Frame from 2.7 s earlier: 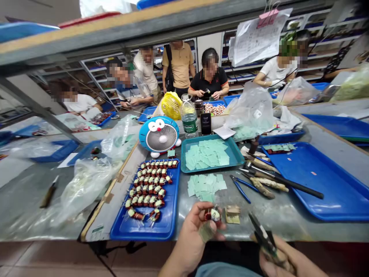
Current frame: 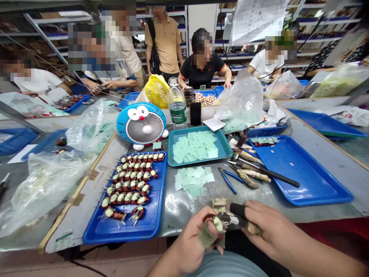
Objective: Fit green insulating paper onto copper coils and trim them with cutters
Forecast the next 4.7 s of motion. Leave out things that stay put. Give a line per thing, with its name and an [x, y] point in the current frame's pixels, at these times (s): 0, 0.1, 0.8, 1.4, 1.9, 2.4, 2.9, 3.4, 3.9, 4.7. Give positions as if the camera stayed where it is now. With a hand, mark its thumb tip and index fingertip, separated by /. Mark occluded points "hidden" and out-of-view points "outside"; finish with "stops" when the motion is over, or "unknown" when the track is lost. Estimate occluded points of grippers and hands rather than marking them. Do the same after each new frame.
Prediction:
copper wire coil: [214, 225] [210, 224] [215, 226] [208, 219] [213, 221] [210, 220] [211, 228] [219, 228] [218, 230] [216, 218]
left hand: [212, 224]/[220, 228] [214, 228]/[218, 231] [207, 221]/[221, 228] [218, 231]/[215, 212] [219, 231]/[218, 215] [217, 233]/[215, 219] [210, 232]/[218, 232] [223, 236]/[227, 228] [215, 227]/[227, 232] [224, 228]/[223, 218]
right hand: [244, 224]/[246, 229] [241, 229]/[240, 232] [248, 216]/[241, 218] [238, 224]/[236, 223] [239, 223]/[237, 224] [244, 219]/[239, 219] [250, 213]/[247, 217] [250, 222]/[249, 223] [249, 215]/[237, 206] [243, 220]/[240, 218]

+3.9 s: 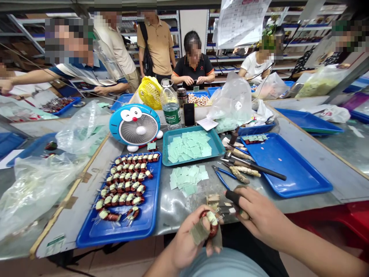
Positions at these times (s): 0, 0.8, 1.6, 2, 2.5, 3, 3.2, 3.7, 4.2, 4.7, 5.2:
copper wire coil: [210, 222] [208, 212] [178, 218] [196, 196] [214, 208] [214, 206] [216, 208] [219, 210] [227, 219] hidden hidden
cutting pliers with taped handles: [238, 211] [233, 210] [211, 173] [223, 186] [233, 203] [251, 203] [255, 205] [255, 208] [257, 207] [259, 209] [273, 230]
green insulating paper piece: hidden hidden [199, 173] [207, 190] [225, 205] [228, 199] [231, 200] [233, 205] [237, 208] [240, 216] [240, 220]
left hand: [207, 220]/[219, 224] [216, 220]/[215, 211] [176, 219]/[185, 214] [196, 199]/[203, 193] [220, 217]/[223, 210] [221, 216]/[220, 196] [226, 219]/[224, 196] [230, 219]/[225, 201] [235, 225]/[234, 211] [235, 236]/[241, 226] [236, 238]/[241, 221]
right hand: [240, 208]/[229, 200] [235, 213]/[232, 212] [203, 175]/[209, 173] [209, 190]/[209, 190] [225, 211]/[219, 212] [235, 209]/[223, 194] [237, 209]/[225, 194] [238, 217]/[226, 200] [240, 212]/[226, 199] [241, 224]/[227, 209] [242, 236]/[234, 211]

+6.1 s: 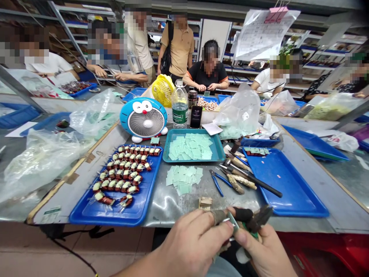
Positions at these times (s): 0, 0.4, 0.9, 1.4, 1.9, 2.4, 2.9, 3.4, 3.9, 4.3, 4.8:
copper wire coil: [224, 222] [216, 226] [215, 225] [213, 223] [211, 221] [215, 216] [215, 212] [215, 212] [212, 212] [215, 217] [211, 216]
cutting pliers with taped handles: [258, 222] [257, 221] [253, 221] [249, 219] [248, 217] [255, 226] [260, 228] [263, 232] [255, 232] [258, 225] [250, 222]
green insulating paper piece: [234, 223] [233, 221] [230, 222] [229, 222] [228, 218] [230, 216] [231, 219] stops
left hand: [229, 244]/[234, 228] [224, 241]/[232, 225] [221, 237]/[229, 224] [221, 236]/[228, 224] [219, 232]/[228, 222] [218, 232]/[228, 220] [225, 236]/[227, 217] [229, 240]/[228, 215] [225, 238]/[224, 214] [225, 242]/[222, 221] [225, 245]/[224, 229]
right hand: [232, 234]/[222, 213] [230, 231]/[222, 212] [229, 230]/[223, 212] [228, 229]/[221, 211] [227, 226]/[221, 211] [229, 225]/[226, 208] [230, 231]/[229, 210] [232, 229]/[234, 208] [231, 230]/[228, 210] [230, 232]/[227, 208] [227, 230]/[221, 206]

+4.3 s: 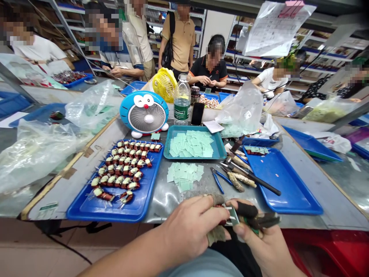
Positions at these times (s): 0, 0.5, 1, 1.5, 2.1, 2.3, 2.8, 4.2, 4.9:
copper wire coil: [222, 214] [218, 213] [219, 219] [216, 222] [214, 212] [216, 212] [214, 217] [205, 216] [210, 219]
cutting pliers with taped handles: [262, 222] [255, 219] [249, 230] [249, 229] [251, 237] [255, 234] [255, 258] [228, 216] [240, 219]
green insulating paper piece: [234, 216] [235, 217] [230, 222] [229, 220] [229, 220] [232, 221] [230, 231] [217, 216] [224, 216]
left hand: [233, 239]/[229, 218] [234, 242]/[231, 226] [231, 251]/[228, 231] [227, 242]/[228, 218] [222, 215]/[222, 214] [227, 214]/[226, 215] [225, 219]/[223, 225] [213, 222]/[213, 211] [218, 227]/[221, 213]
right hand: [235, 228]/[231, 205] [232, 227]/[225, 203] [228, 234]/[222, 212] [228, 230]/[225, 208] [231, 230]/[226, 209] [233, 228]/[230, 207] [235, 239]/[228, 216] [219, 218]/[210, 206] [222, 225]/[217, 204]

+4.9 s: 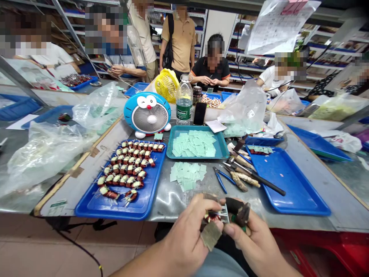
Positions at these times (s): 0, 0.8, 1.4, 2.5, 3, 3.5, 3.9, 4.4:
copper wire coil: [212, 217] [217, 210] [221, 211] [227, 215] [228, 216] [232, 213] [228, 223] [221, 214]
cutting pliers with taped handles: [243, 218] [248, 217] [253, 223] [262, 230] [256, 226] [258, 222] [257, 230] [251, 238]
green insulating paper piece: [226, 215] [232, 215] [236, 219] [242, 223] [239, 224] [243, 220] [240, 222] [232, 224]
left hand: [220, 226]/[223, 212] [232, 233]/[233, 228] [236, 241]/[235, 232] [246, 251]/[237, 224] [248, 253]/[236, 223] [248, 241]/[242, 229] [244, 252]/[237, 212] [229, 208]/[226, 221]
right hand: [225, 224]/[219, 203] [231, 223]/[220, 209] [232, 229]/[226, 211] [238, 235]/[235, 213] [238, 234]/[235, 212] [241, 231]/[233, 208] [235, 230]/[234, 209] [232, 231]/[231, 214]

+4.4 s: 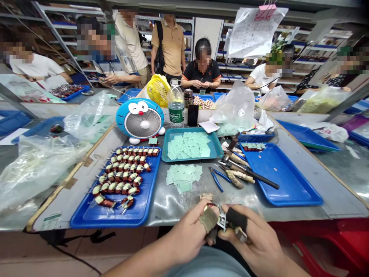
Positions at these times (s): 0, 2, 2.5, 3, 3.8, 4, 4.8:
copper wire coil: [213, 212] [197, 200] [194, 193] [195, 190] [203, 199] [203, 199] [198, 193]
cutting pliers with taped handles: [241, 233] hidden [217, 225] [235, 214] [220, 211] [220, 211] [213, 203]
green insulating paper piece: [223, 222] [205, 200] [202, 192] [201, 184] hidden hidden hidden
left hand: [219, 206]/[219, 219] [192, 196]/[203, 204] [192, 186]/[200, 197] [190, 181]/[198, 190] [205, 197]/[208, 203] [205, 197]/[208, 205] [200, 191]/[202, 198]

